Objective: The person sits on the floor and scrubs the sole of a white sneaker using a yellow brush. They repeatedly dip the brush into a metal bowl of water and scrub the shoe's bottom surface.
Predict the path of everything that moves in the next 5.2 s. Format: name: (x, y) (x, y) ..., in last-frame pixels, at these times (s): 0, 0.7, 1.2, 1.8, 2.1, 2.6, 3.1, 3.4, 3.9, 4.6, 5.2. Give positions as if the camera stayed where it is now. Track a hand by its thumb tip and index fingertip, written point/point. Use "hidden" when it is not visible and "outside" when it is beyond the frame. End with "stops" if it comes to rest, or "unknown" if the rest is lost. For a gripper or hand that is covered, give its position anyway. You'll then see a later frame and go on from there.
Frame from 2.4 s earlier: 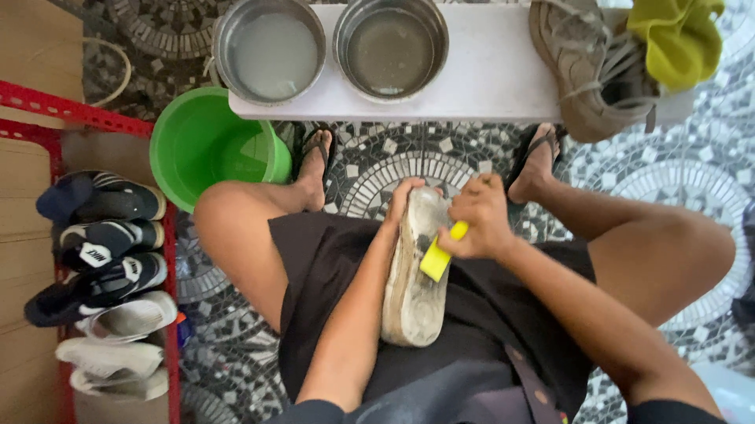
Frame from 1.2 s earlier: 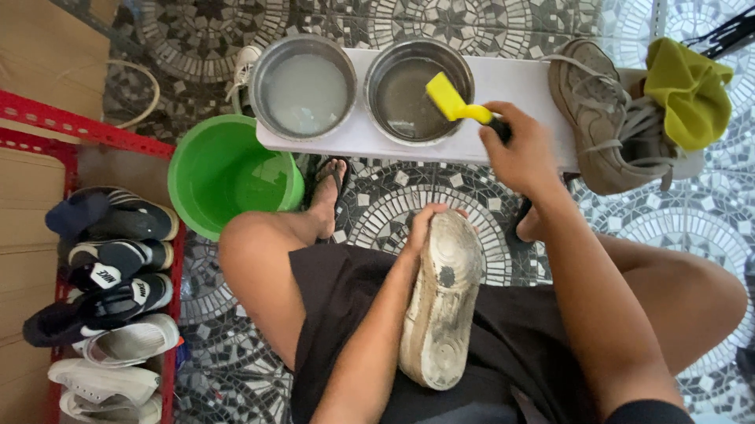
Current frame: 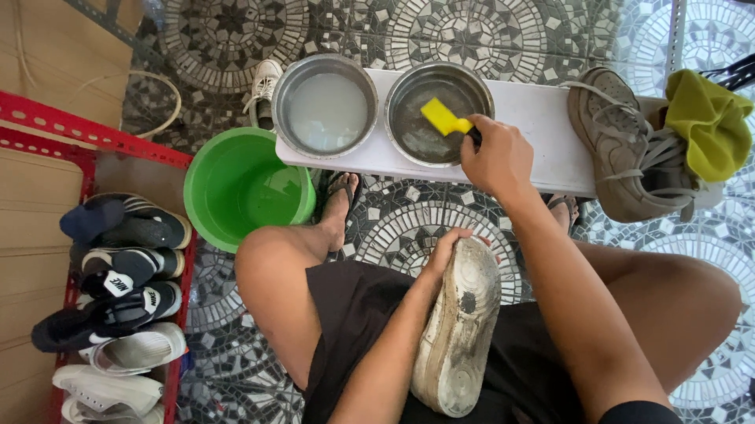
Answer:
yellow scrub brush: (454, 122) (455, 123) (464, 118) (410, 111) (350, 102) (344, 111) (336, 106) (356, 103) (499, 186) (488, 305) (488, 275)
left hand: (492, 230)/(498, 241) (491, 232)/(497, 241) (489, 233)/(494, 244) (484, 233)/(489, 237) (474, 227)/(482, 225) (468, 222)/(479, 224) (474, 229)/(485, 232) (481, 235)/(487, 239) (487, 228)/(496, 234) (461, 229)/(472, 237) (465, 236)/(462, 246)
right hand: (467, 140)/(468, 121) (467, 139)/(466, 121) (483, 138)/(488, 113) (429, 133)/(425, 109) (370, 113)/(361, 91) (361, 116)/(357, 102) (365, 110)/(359, 105) (388, 112)/(379, 106) (516, 178)/(512, 174) (478, 282)/(503, 271) (478, 258)/(502, 254)

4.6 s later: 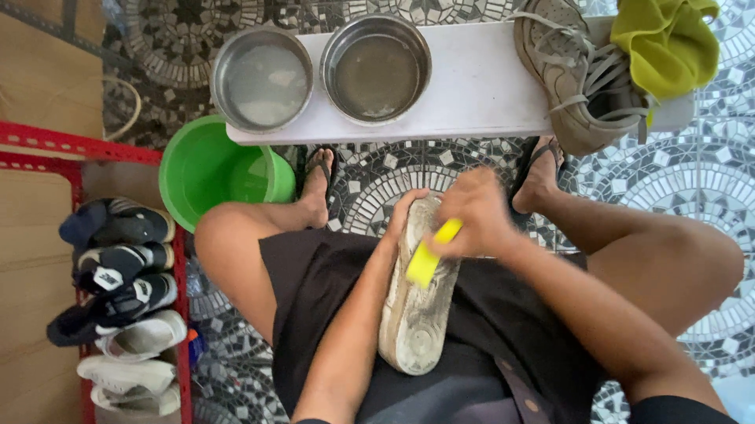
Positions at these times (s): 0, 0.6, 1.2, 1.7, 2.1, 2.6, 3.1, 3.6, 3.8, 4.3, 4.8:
yellow scrub brush: (434, 251) (433, 222) (438, 225) (431, 252) (439, 222) (428, 253) (436, 226) (432, 231) (424, 246) (437, 229) (429, 251)
right hand: (421, 229)/(448, 217) (421, 206)/(446, 199) (422, 217)/(452, 212) (417, 239)/(442, 232) (426, 210)/(450, 210) (418, 225)/(442, 222) (426, 213)/(452, 212) (423, 217)/(448, 217) (417, 219)/(444, 222) (425, 213)/(450, 216) (424, 223)/(447, 225)

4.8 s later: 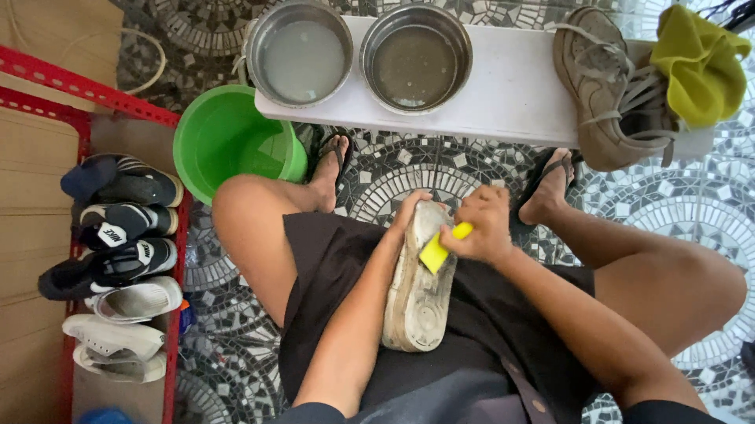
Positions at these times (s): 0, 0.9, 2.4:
yellow scrub brush: (444, 246) (454, 217) (450, 235)
right hand: (441, 218)/(463, 223) (447, 204)/(467, 208) (440, 218)/(462, 219)

